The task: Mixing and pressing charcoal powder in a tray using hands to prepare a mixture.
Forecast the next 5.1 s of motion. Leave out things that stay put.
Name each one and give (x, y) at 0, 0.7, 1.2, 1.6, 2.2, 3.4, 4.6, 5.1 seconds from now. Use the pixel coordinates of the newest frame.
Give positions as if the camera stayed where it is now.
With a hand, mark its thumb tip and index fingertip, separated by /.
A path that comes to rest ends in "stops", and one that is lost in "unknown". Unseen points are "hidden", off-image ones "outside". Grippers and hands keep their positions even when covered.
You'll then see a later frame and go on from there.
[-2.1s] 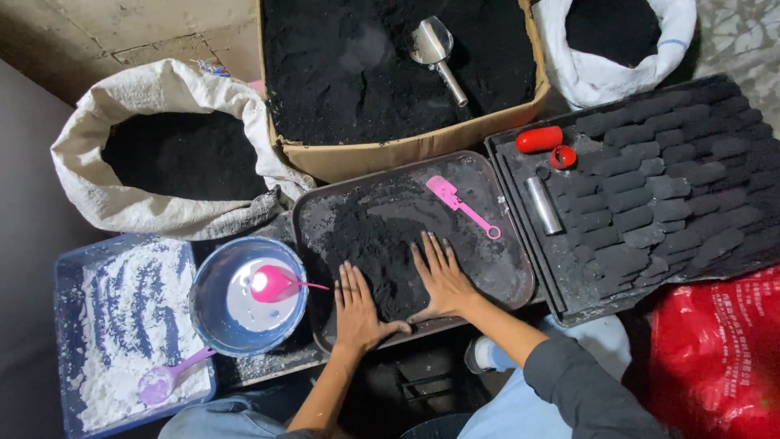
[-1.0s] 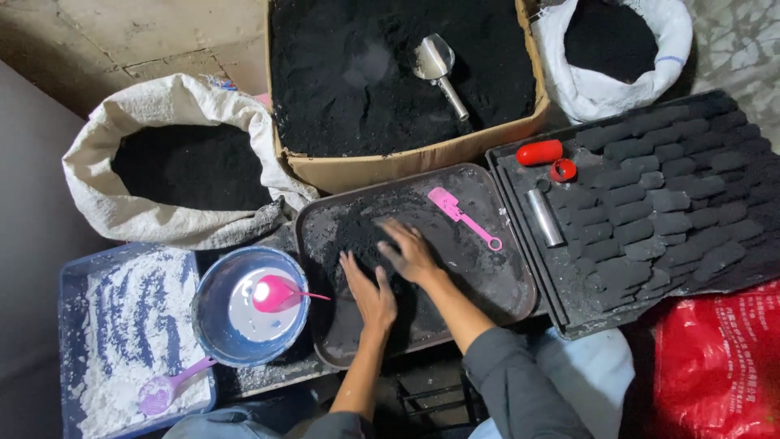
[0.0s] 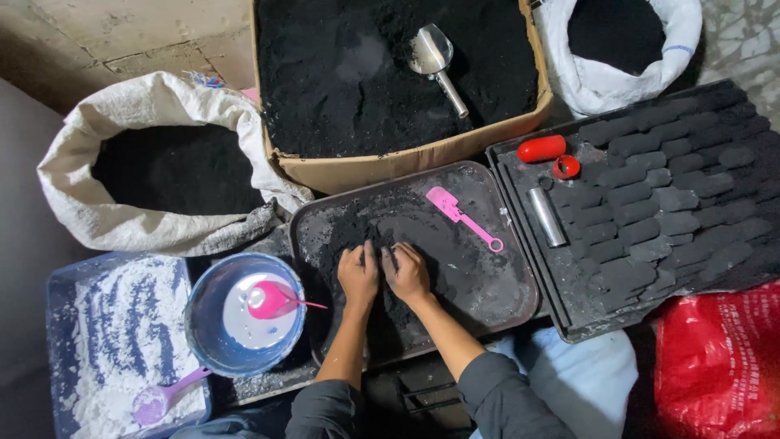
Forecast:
left hand: (365, 243)/(367, 268) (370, 261)/(370, 268) (364, 266)/(371, 273) (372, 263)/(369, 270) (365, 262)/(359, 259) (367, 260)/(369, 243) (367, 283)/(353, 258) (363, 277)/(350, 255)
right hand: (383, 249)/(392, 266) (380, 250)/(380, 257) (386, 246)/(384, 253) (384, 250)/(389, 262) (382, 256)/(391, 256) (376, 260)/(379, 252) (406, 230)/(392, 222) (362, 253)/(350, 239)

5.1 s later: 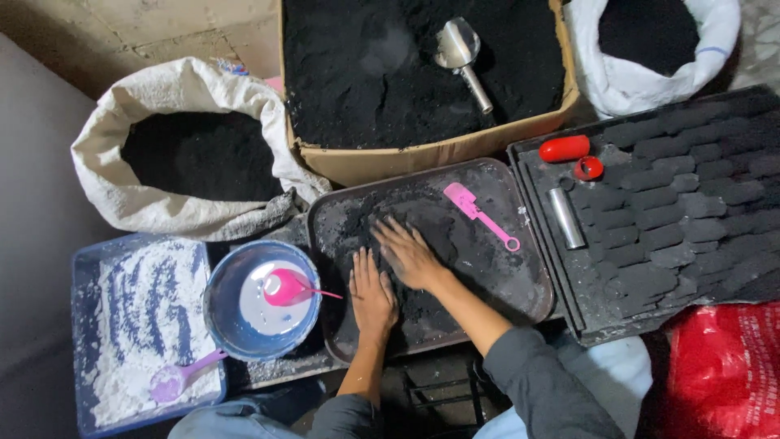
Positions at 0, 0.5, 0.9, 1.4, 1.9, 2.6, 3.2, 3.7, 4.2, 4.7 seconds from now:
right hand: (382, 249)/(371, 234) (387, 260)/(391, 255) (389, 246)/(392, 253) (384, 224)/(379, 208) (366, 268)/(357, 256) (367, 244)/(357, 240) (384, 245)/(376, 234) (388, 260)/(392, 256) (413, 253)/(413, 243) (391, 245)/(379, 233)

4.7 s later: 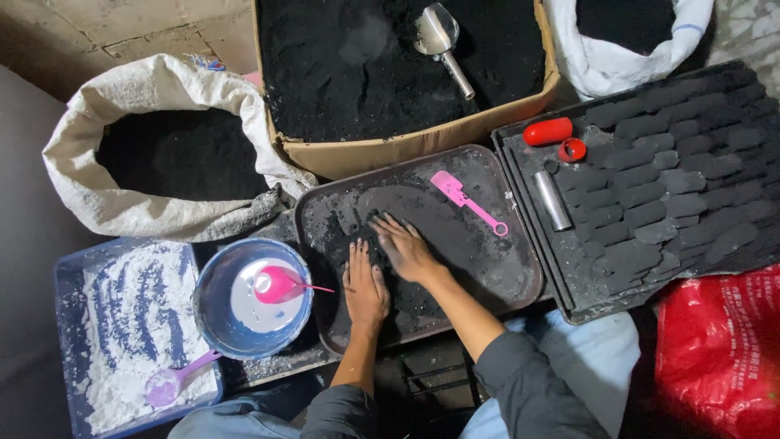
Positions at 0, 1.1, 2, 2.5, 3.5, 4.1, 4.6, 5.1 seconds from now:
right hand: (381, 237)/(368, 226) (405, 267)/(394, 243) (421, 258)/(417, 243) (434, 237)/(436, 225) (435, 270)/(432, 263) (423, 301)/(419, 283) (425, 274)/(426, 263) (439, 267)/(432, 262)

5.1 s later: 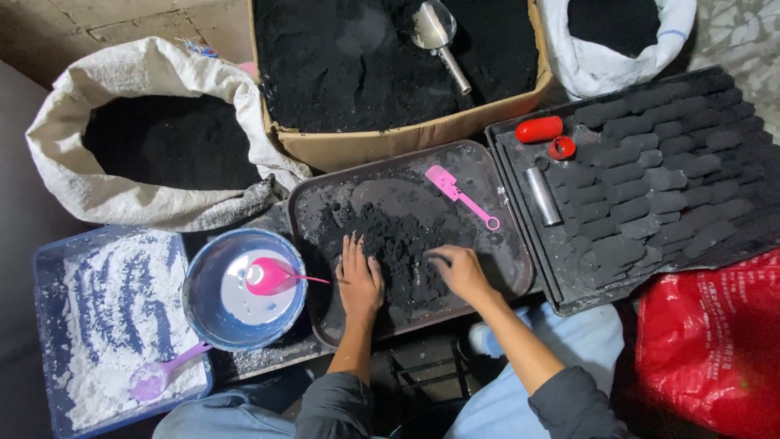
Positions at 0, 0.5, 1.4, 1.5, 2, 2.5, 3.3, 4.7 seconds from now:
left hand: (369, 257)/(361, 236) (366, 257)/(359, 237) (367, 229)/(373, 248) (368, 228)/(373, 247) (365, 240)/(370, 225) (381, 234)/(385, 220) (358, 278)/(339, 262) (368, 235)/(367, 216)
right hand: (432, 259)/(425, 254) (410, 260)/(412, 248) (377, 226)/(391, 243) (377, 226)/(391, 241) (385, 229)/(377, 220) (390, 248)/(389, 230) (374, 211)/(365, 209) (376, 221)/(365, 214)

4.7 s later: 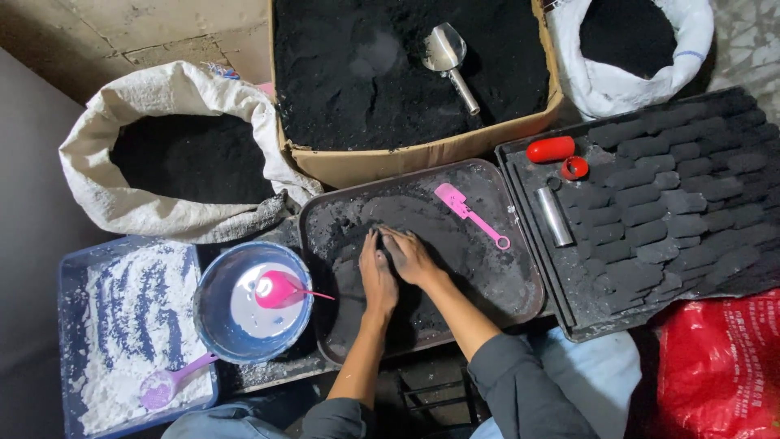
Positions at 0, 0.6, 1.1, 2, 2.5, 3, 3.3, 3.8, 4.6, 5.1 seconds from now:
left hand: (377, 251)/(377, 231) (359, 253)/(339, 237) (372, 238)/(351, 220) (380, 272)/(361, 246) (396, 263)/(388, 241) (378, 283)/(375, 259) (389, 262)/(384, 244) (383, 271)/(368, 250) (379, 260)/(379, 239) (380, 246)/(387, 265)
right hand: (386, 237)/(375, 229) (421, 259)/(428, 239) (392, 230)/(386, 217) (393, 229)/(387, 220) (390, 233)/(385, 223) (396, 298)/(401, 256) (396, 275)/(391, 250) (396, 288)/(387, 247) (399, 260)/(387, 249) (395, 240)/(403, 260)

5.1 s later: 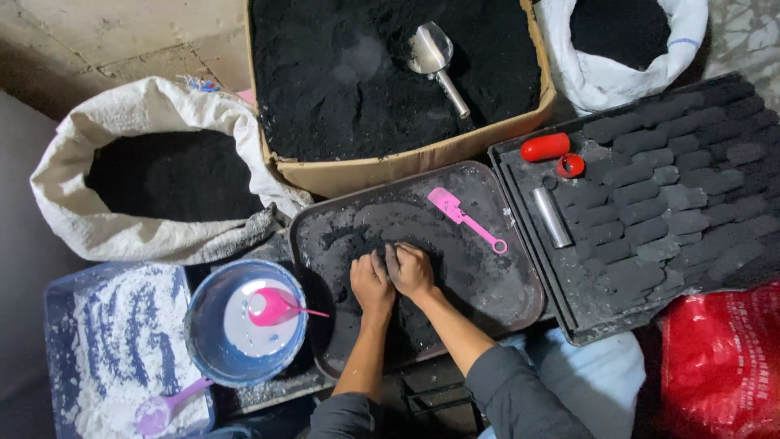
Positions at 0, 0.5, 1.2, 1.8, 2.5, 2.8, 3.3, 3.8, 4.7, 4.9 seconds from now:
pile of damp black charcoal mixture: (389, 274) (377, 285) (401, 286) (393, 279) (397, 277) (387, 273) (389, 280) (384, 287) (390, 281) (394, 283)
left hand: (372, 255)/(380, 273) (380, 308)/(346, 291) (381, 267)/(372, 242) (384, 279)/(381, 267) (366, 295)/(353, 275) (364, 294)/(353, 276) (362, 294)/(351, 274) (368, 298)/(365, 272) stops
right hand: (387, 247)/(397, 267) (385, 247)/(395, 267) (395, 343)/(414, 270) (399, 278)/(390, 262) (433, 253)/(446, 225) (414, 240)/(421, 214) (426, 252)/(416, 234) (375, 274)/(366, 264) (414, 256)/(415, 242) (433, 249)/(424, 236)

